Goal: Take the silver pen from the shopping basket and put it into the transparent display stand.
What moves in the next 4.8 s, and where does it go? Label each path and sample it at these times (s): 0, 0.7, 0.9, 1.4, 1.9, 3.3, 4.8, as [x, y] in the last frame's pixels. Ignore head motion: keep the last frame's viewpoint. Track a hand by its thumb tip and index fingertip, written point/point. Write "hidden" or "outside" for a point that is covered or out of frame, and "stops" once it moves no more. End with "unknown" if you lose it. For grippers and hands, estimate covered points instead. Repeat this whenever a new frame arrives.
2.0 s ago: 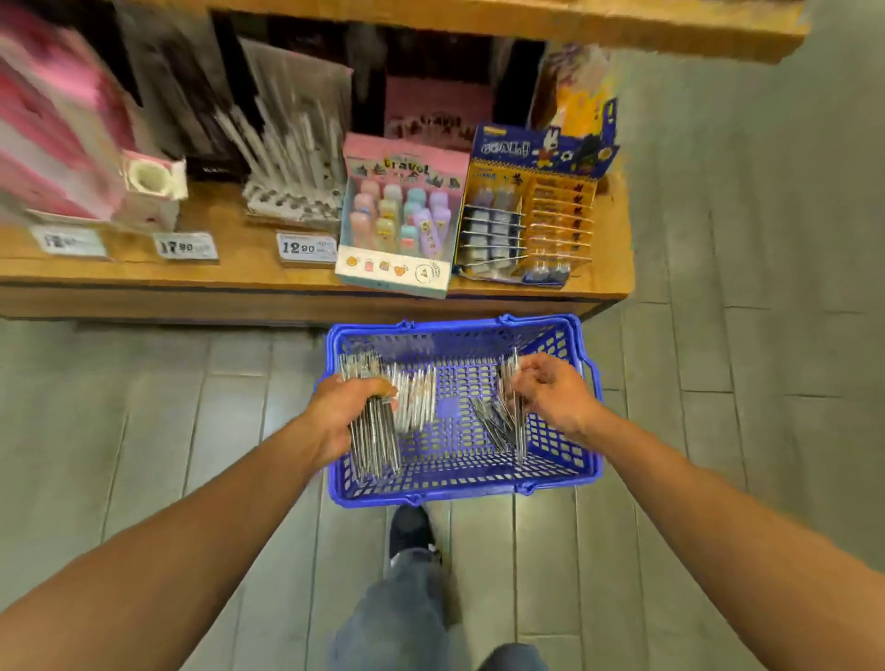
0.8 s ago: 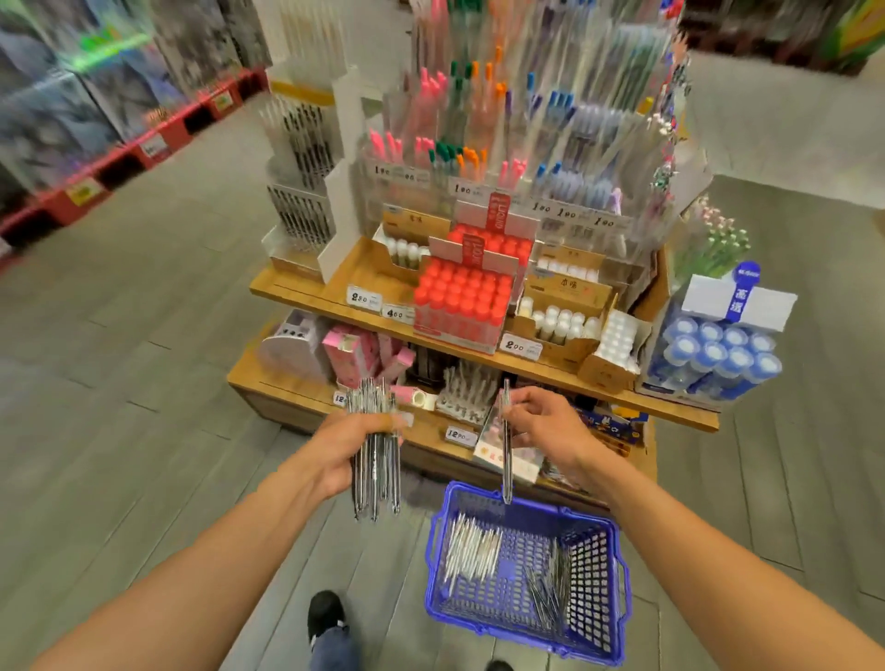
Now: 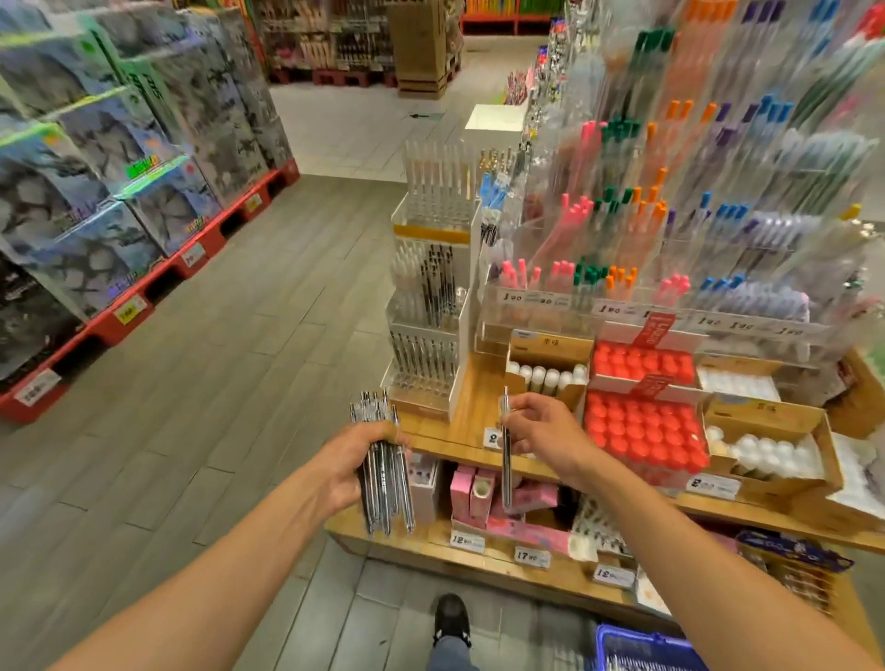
bundle of silver pens: [382, 463] [378, 385] [373, 381] [380, 377] [390, 381] [387, 385] [371, 384]
silver pen: [506, 447] [461, 345] [449, 350] [446, 363] hidden hidden hidden
left hand: [409, 446]/[407, 442] [400, 368]/[405, 375] [395, 364]/[399, 371] [400, 363]/[404, 369] [412, 363]/[409, 368] [406, 368]/[411, 376] [392, 365]/[396, 367]
right hand: [504, 417]/[500, 412] [469, 336]/[469, 336] [460, 345]/[459, 339] [445, 360]/[446, 352] [446, 365]/[448, 369] [439, 368]/[442, 362] [436, 339]/[442, 341]

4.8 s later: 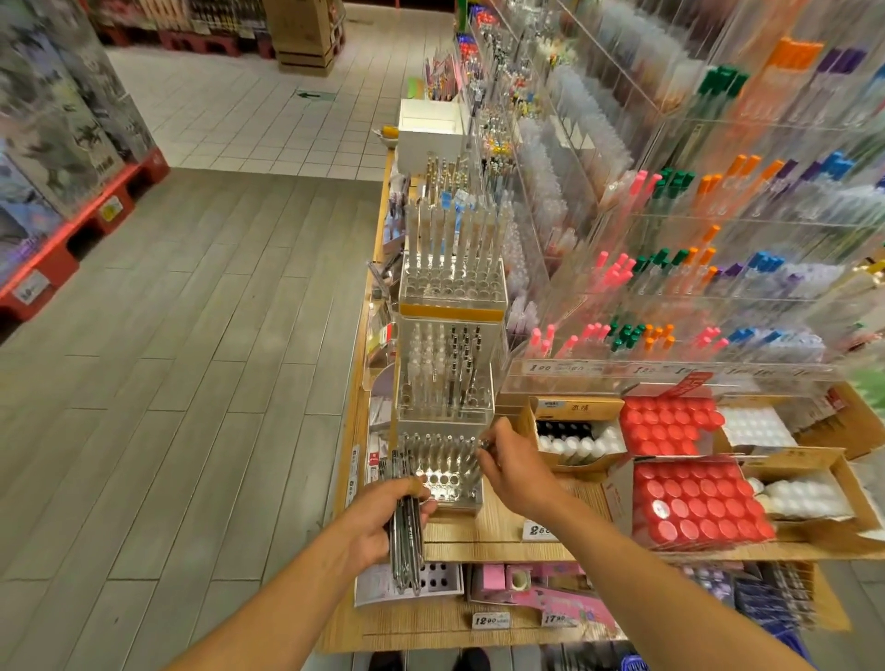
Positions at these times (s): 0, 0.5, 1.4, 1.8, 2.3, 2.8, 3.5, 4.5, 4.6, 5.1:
bundle of silver pens: [405, 526] [409, 522] [440, 528] [419, 526] [427, 531] [433, 533] [408, 534] [422, 529] [424, 528] [415, 532]
silver pen: hidden hidden [470, 496] [494, 475] [482, 480] hidden hidden hidden hidden hidden
left hand: [429, 495]/[429, 491] [433, 491]/[438, 489] [464, 513]/[469, 509] [439, 498]/[442, 492] [448, 501]/[459, 504] [462, 508]/[467, 511] [430, 497]/[435, 499] [448, 501]/[459, 505] [451, 498]/[461, 503] [436, 497]/[445, 493]
right hand: [476, 448]/[485, 450] [467, 454]/[471, 444] [476, 452]/[477, 454] [497, 469]/[505, 469] [485, 477]/[488, 471] [471, 475]/[481, 477] [493, 434]/[500, 428] [454, 454]/[458, 450] [449, 452]/[452, 452] [475, 441]/[480, 442]

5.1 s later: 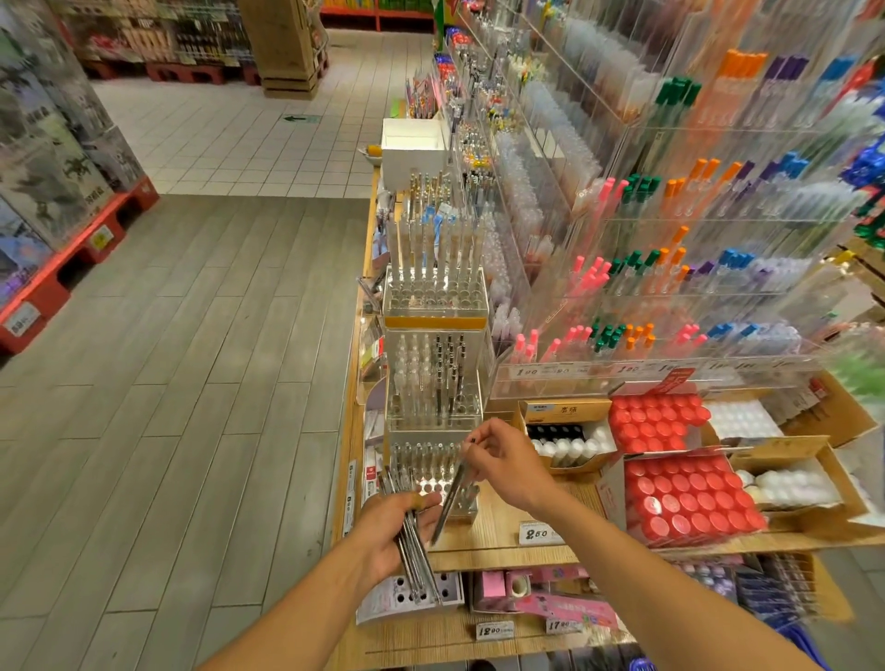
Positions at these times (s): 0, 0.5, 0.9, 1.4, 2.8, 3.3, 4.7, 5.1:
silver pen: [451, 498] [466, 483] [463, 480] hidden hidden hidden hidden hidden
silver pen: hidden hidden hidden hidden hidden [433, 499] [459, 465] [449, 474]
left hand: [429, 505]/[438, 501] [418, 509]/[424, 504] [417, 510]/[421, 502] [437, 505]/[439, 506] [427, 492]/[426, 495] [445, 494]/[413, 485] [412, 502]/[419, 501] [416, 500]/[423, 499]
right hand: [464, 447]/[468, 447] [465, 478]/[471, 475] [464, 480]/[467, 480] [447, 477]/[447, 467] [452, 458]/[449, 452] [433, 464]/[434, 467] [444, 468]/[454, 462] [440, 473]/[444, 467]

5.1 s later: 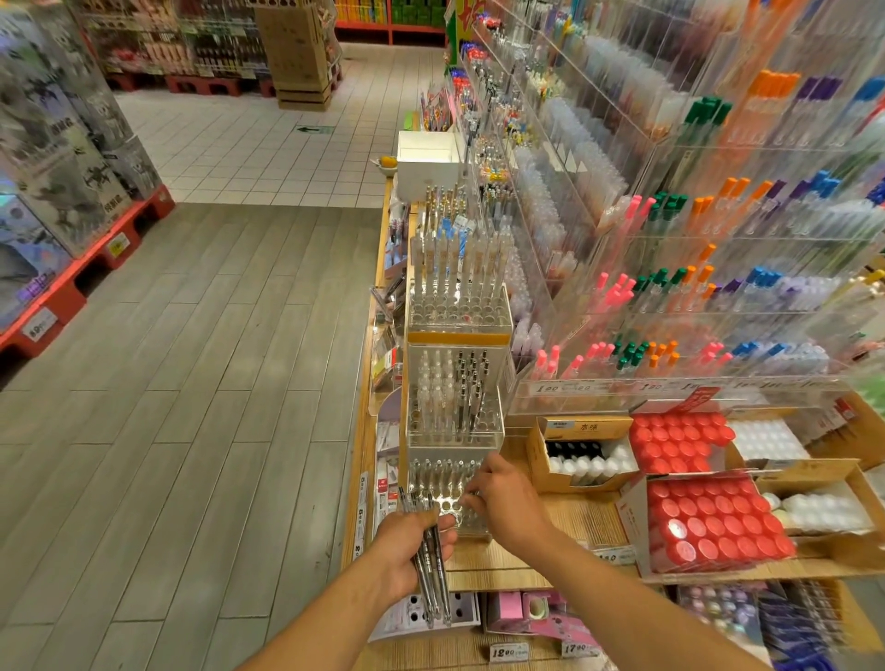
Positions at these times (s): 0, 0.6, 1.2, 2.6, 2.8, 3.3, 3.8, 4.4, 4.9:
bundle of silver pens: [429, 562] [432, 543] [421, 561] [429, 547] [426, 553] [417, 556] [416, 546] [419, 538] [409, 534]
silver pen: hidden [449, 519] [481, 489] hidden hidden hidden hidden hidden hidden
silver pen: hidden hidden hidden [449, 520] [448, 503] [474, 469] [465, 469] hidden hidden
silver pen: hidden hidden hidden hidden hidden hidden hidden [429, 519] [451, 478]
left hand: [437, 519]/[444, 517] [459, 494]/[449, 497] [428, 519]/[437, 516] [456, 493]/[474, 502] [449, 493]/[465, 505] [423, 505]/[432, 509] [422, 499]/[426, 500] [440, 493]/[446, 484] [411, 484]/[420, 494]
right hand: [461, 491]/[465, 485] [457, 479]/[452, 489] [491, 457]/[495, 460] [452, 471]/[447, 469] [462, 453]/[456, 460] [470, 461]/[470, 457] [461, 461]/[463, 456] [432, 471]/[434, 470] [466, 444]/[475, 446]

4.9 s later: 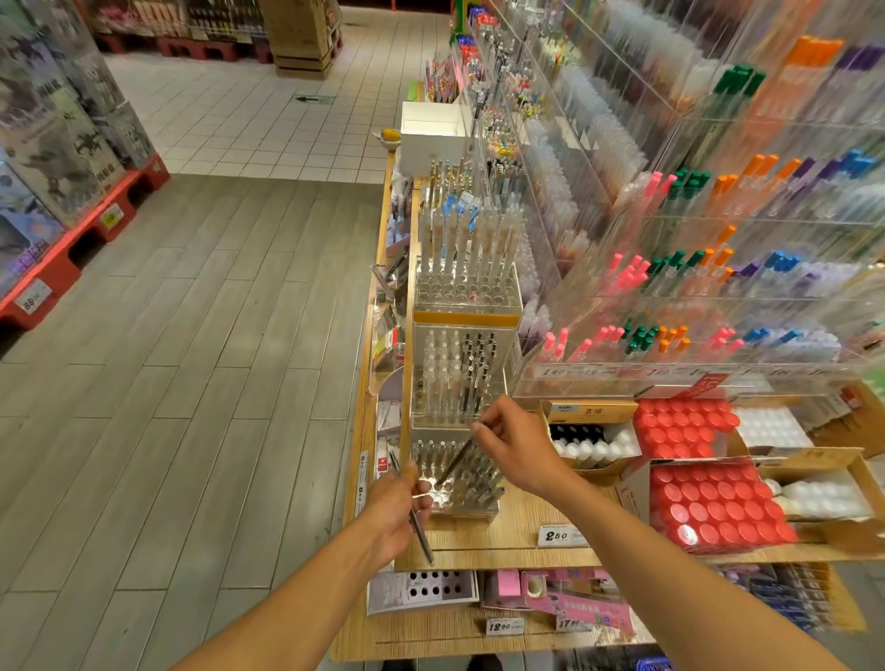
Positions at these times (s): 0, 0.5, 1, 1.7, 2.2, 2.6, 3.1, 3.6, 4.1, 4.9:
bundle of silver pens: [412, 515] [426, 500] [434, 471] hidden hidden hidden hidden hidden hidden hidden
left hand: [415, 465]/[424, 475] [432, 464]/[438, 461] [451, 472]/[447, 459] [457, 498]/[461, 490] [457, 499]/[460, 495] [454, 495]/[454, 499] [564, 573]/[578, 589] outside outside outside
right hand: [472, 426]/[481, 429] [464, 469]/[464, 464] [478, 494]/[481, 471] [498, 489]/[495, 477] [499, 493]/[492, 484] [520, 497]/[517, 480] [722, 652]/[698, 644] outside outside outside

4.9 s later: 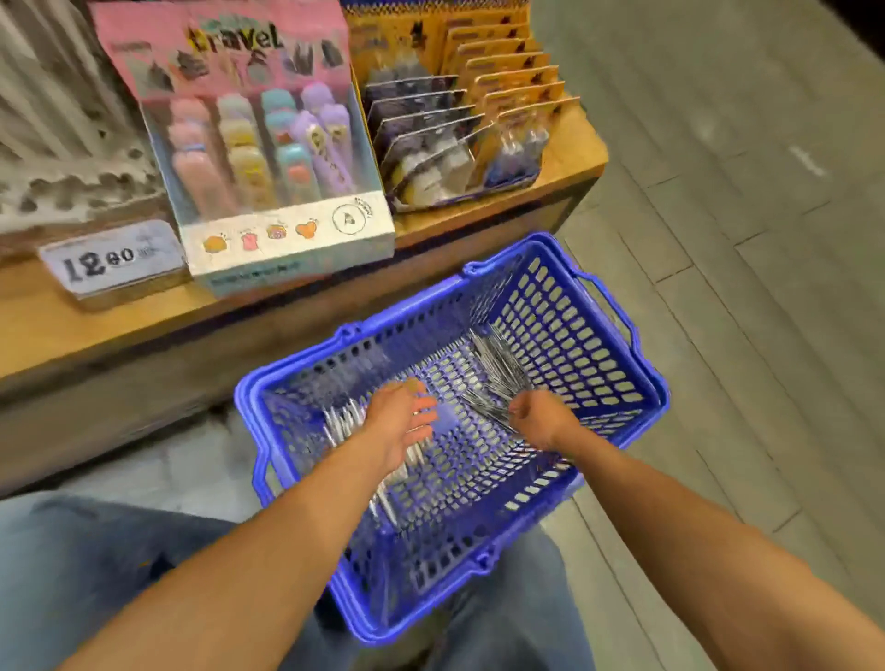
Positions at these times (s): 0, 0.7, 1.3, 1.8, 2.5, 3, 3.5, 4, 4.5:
small bunch of silver pens: hidden [475, 401] [425, 441] [423, 439] [426, 450] [425, 449] [424, 451] [431, 447] [430, 447]
silver pen: hidden hidden hidden hidden hidden [491, 393] [451, 428] hidden hidden
left hand: [415, 388]/[427, 391] [417, 400]/[422, 401] [408, 412]/[414, 415] [410, 408]/[407, 412] [418, 414]/[411, 416] [417, 416]/[415, 415] [427, 399]/[419, 416] [428, 395]/[433, 409] [420, 402]/[419, 415]
right hand: [514, 418]/[517, 433] [486, 402]/[488, 394] [468, 408]/[477, 403] [474, 411]/[480, 397] [480, 406]/[482, 405] [504, 411]/[500, 383] [444, 412]/[449, 413] [450, 417]/[454, 417] [499, 401]/[496, 367]

